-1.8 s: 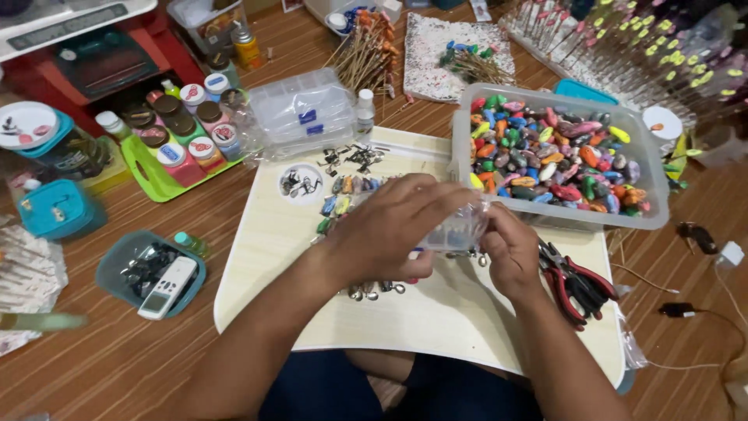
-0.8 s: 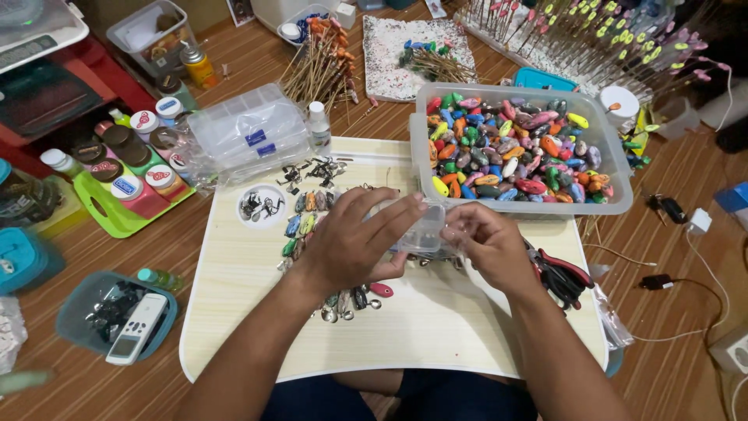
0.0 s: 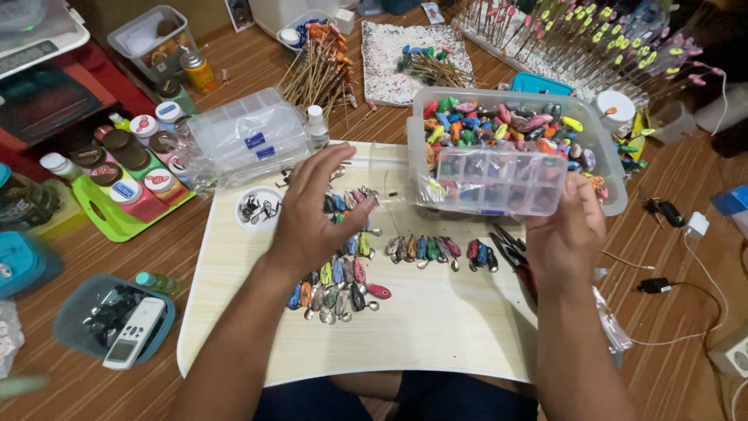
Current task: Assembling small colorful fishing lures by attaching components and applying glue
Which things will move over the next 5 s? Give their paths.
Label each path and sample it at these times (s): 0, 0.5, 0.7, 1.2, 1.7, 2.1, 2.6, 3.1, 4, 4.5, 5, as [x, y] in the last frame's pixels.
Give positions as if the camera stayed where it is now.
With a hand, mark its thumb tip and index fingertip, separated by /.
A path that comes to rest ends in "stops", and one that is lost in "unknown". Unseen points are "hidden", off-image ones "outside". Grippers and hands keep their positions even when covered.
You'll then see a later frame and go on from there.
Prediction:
clear compartment box with blue latch: [500, 182] [502, 219] [457, 229] [458, 214] [460, 211] [459, 212] [414, 165] [431, 193] [421, 192] [419, 201] [414, 202]
clear plastic wrapper: [491, 181] [379, 153] [448, 181] [480, 166] [483, 165] [490, 161] [550, 156] [524, 149] stops
left hand: [369, 202]/[352, 149] [350, 176]/[322, 130] [394, 216]/[393, 186] [427, 240]/[397, 167] [418, 232]/[413, 181] [415, 229]/[411, 191] [377, 200]/[366, 167] [413, 226]/[402, 169] [419, 242]/[382, 190] [334, 183]/[394, 194] [379, 199]/[403, 191]
right hand: [574, 184]/[560, 182] [568, 188]/[551, 191] [529, 200]/[524, 199] [535, 202]/[528, 200] [538, 200]/[530, 199] [535, 200]/[528, 200] [528, 182]/[554, 160] [464, 222]/[460, 204] [425, 233]/[456, 199] [417, 240]/[423, 230] [429, 229]/[420, 224]

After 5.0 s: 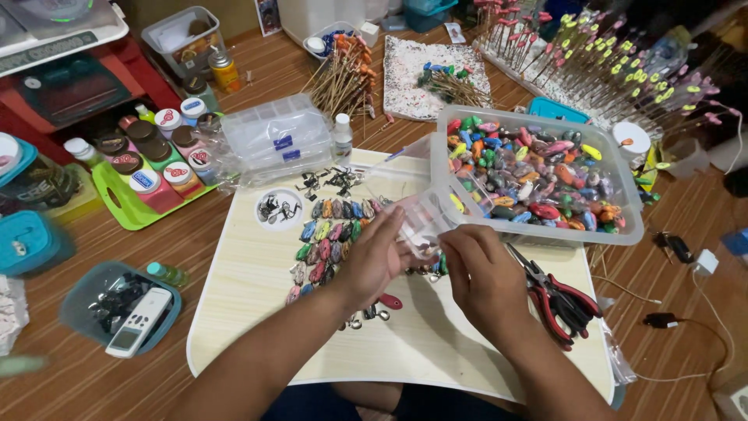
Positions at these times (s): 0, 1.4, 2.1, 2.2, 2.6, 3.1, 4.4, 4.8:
clear compartment box with blue latch: [435, 213] [454, 243] [441, 230] [441, 231] [440, 247] [443, 273] [450, 330] [450, 330]
left hand: [402, 207]/[423, 202] [411, 232]/[433, 229] [393, 207]/[411, 212] [391, 207]/[411, 209] [399, 217]/[421, 221] [382, 199]/[392, 189] [282, 157]/[243, 116] [274, 154]/[241, 116]
right hand: [449, 241]/[440, 236] [495, 222]/[477, 219] [491, 226]/[485, 219] [501, 223]/[504, 202] [495, 250]/[492, 221] [492, 262]/[487, 235] [491, 302]/[480, 287] [492, 301]/[486, 288]

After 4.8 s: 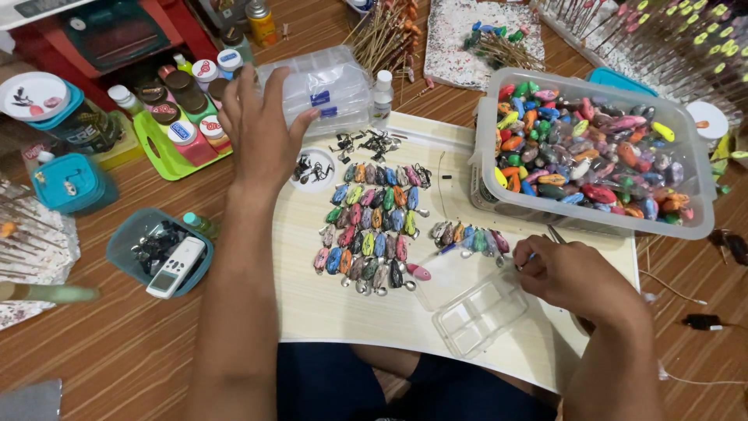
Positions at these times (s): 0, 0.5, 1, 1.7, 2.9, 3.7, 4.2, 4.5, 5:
clear compartment box with blue latch: [313, 83] [314, 83] [488, 153] [474, 170] [571, 160] [497, 193] [448, 137] [436, 127] [444, 144]
clear plastic wrapper: [311, 85] [309, 84] [492, 155] [490, 176] [436, 108] [480, 147] [631, 155] [633, 147] [637, 136]
left hand: [316, 113]/[286, 70] [301, 90]/[283, 92] [435, 176]/[441, 188] [469, 180]/[436, 150] [377, 118]/[349, 113] [467, 201]/[456, 167] [412, 162]/[406, 126] [417, 169]/[390, 107] [427, 172]/[404, 136]
right hand: [530, 283]/[524, 270] [515, 251]/[520, 247] [502, 246]/[515, 201] [573, 219]/[574, 187] [637, 206]/[633, 198] [566, 213]/[566, 207] [670, 183]/[701, 173] [598, 189]/[643, 155] [592, 179]/[647, 151]

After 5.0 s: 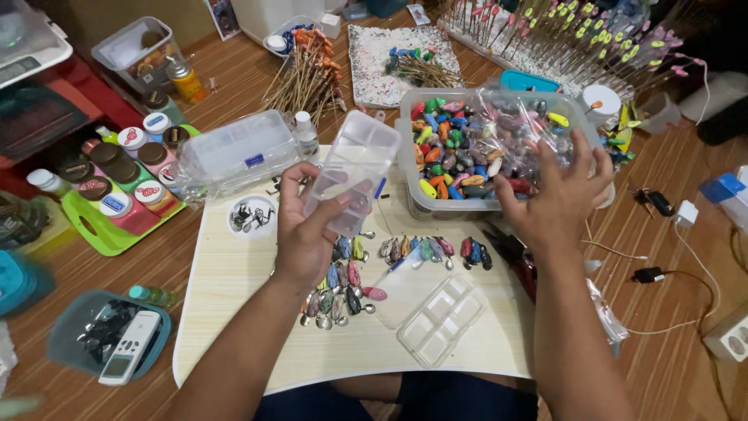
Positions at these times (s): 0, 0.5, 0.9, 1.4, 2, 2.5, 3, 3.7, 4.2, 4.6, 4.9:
clear compartment box with blue latch: [352, 173] [405, 218] [407, 219] [405, 205] [424, 194] [430, 208] [434, 229] [435, 253] [431, 245] [419, 231] [413, 229]
left hand: [340, 203]/[313, 173] [397, 240]/[381, 195] [414, 275]/[380, 201] [332, 204]/[381, 195] [373, 218]/[384, 197] [388, 227]/[391, 206] [398, 246]/[405, 226] [404, 250]/[410, 237] [390, 238]/[401, 228] [371, 225]/[384, 216] [356, 223]/[371, 215]
right hand: [497, 177]/[535, 144] [427, 236]/[427, 224] [428, 233]/[426, 245] [413, 243]/[423, 225] [424, 238]/[421, 232] [441, 235]/[422, 245] [422, 245]/[420, 232] [441, 227]/[442, 215] [466, 217]/[454, 217] [466, 219]/[455, 218] [455, 222]/[453, 201]

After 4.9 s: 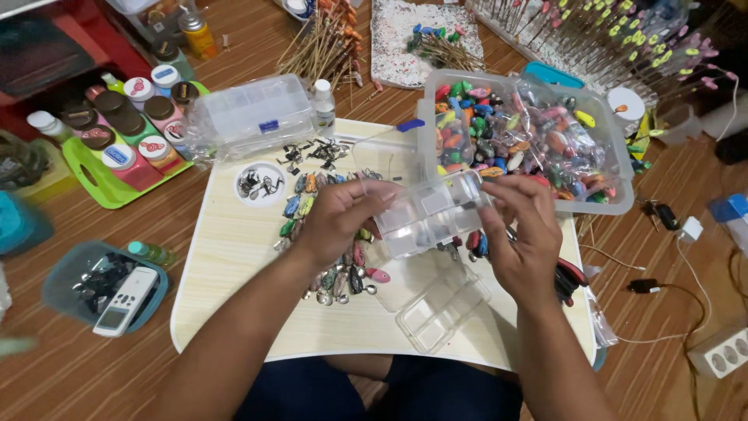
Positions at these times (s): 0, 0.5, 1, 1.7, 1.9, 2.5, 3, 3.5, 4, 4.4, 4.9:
clear compartment box with blue latch: [439, 305] [439, 305] [439, 305] [439, 305] [439, 305] [486, 304] stops
clear compartment box with blue latch: [431, 212] [321, 250] [237, 269] [244, 254] stops
small clear bottle with white cap: [324, 105] [324, 105] [324, 105] [324, 105] [324, 105] [377, 97] [366, 111] [453, 207] [445, 212] [442, 217] [435, 211]
left hand: [382, 197]/[395, 192] [247, 275]/[253, 254] [155, 319]/[137, 285] [193, 301]/[121, 275] [249, 295]/[203, 262] [386, 121]/[384, 83] [364, 97]/[376, 91] [475, 192]/[490, 163] [483, 248]/[468, 176] [465, 234]/[460, 191] [457, 227]/[450, 183]
right hand: [485, 205]/[485, 184] [341, 216]/[332, 197] [240, 228]/[224, 224] [408, 245]/[403, 236] [436, 267]/[434, 255] [497, 306]/[505, 297] [491, 313]/[501, 309] [495, 220]/[506, 194] [474, 206]/[476, 196] [474, 209]/[477, 193] [496, 201]/[496, 186]

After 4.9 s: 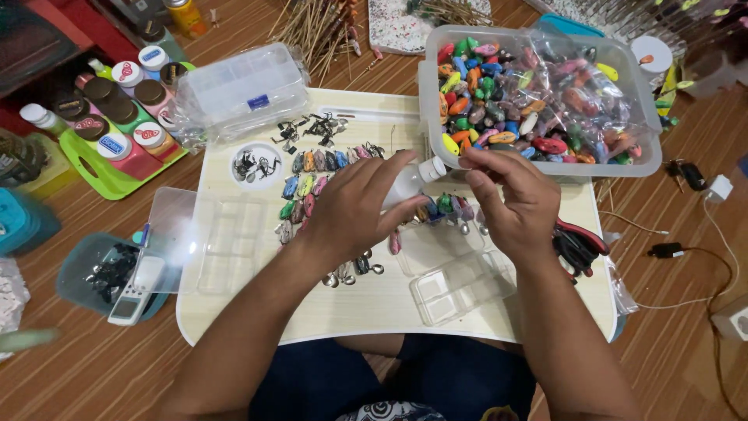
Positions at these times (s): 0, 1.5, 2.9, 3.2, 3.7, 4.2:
small clear bottle with white cap: [409, 184] [413, 182] [386, 166] [388, 166] stops
left hand: [424, 200]/[413, 151] [425, 200]/[427, 152] [413, 178]/[404, 143] [414, 179]/[405, 144] [407, 176]/[390, 130] [402, 177]/[387, 143]
right hand: [466, 169]/[466, 151] [476, 162]/[479, 155] [443, 187]/[438, 156] [444, 189]/[439, 159] [458, 178]/[450, 155] [465, 191]/[482, 193]

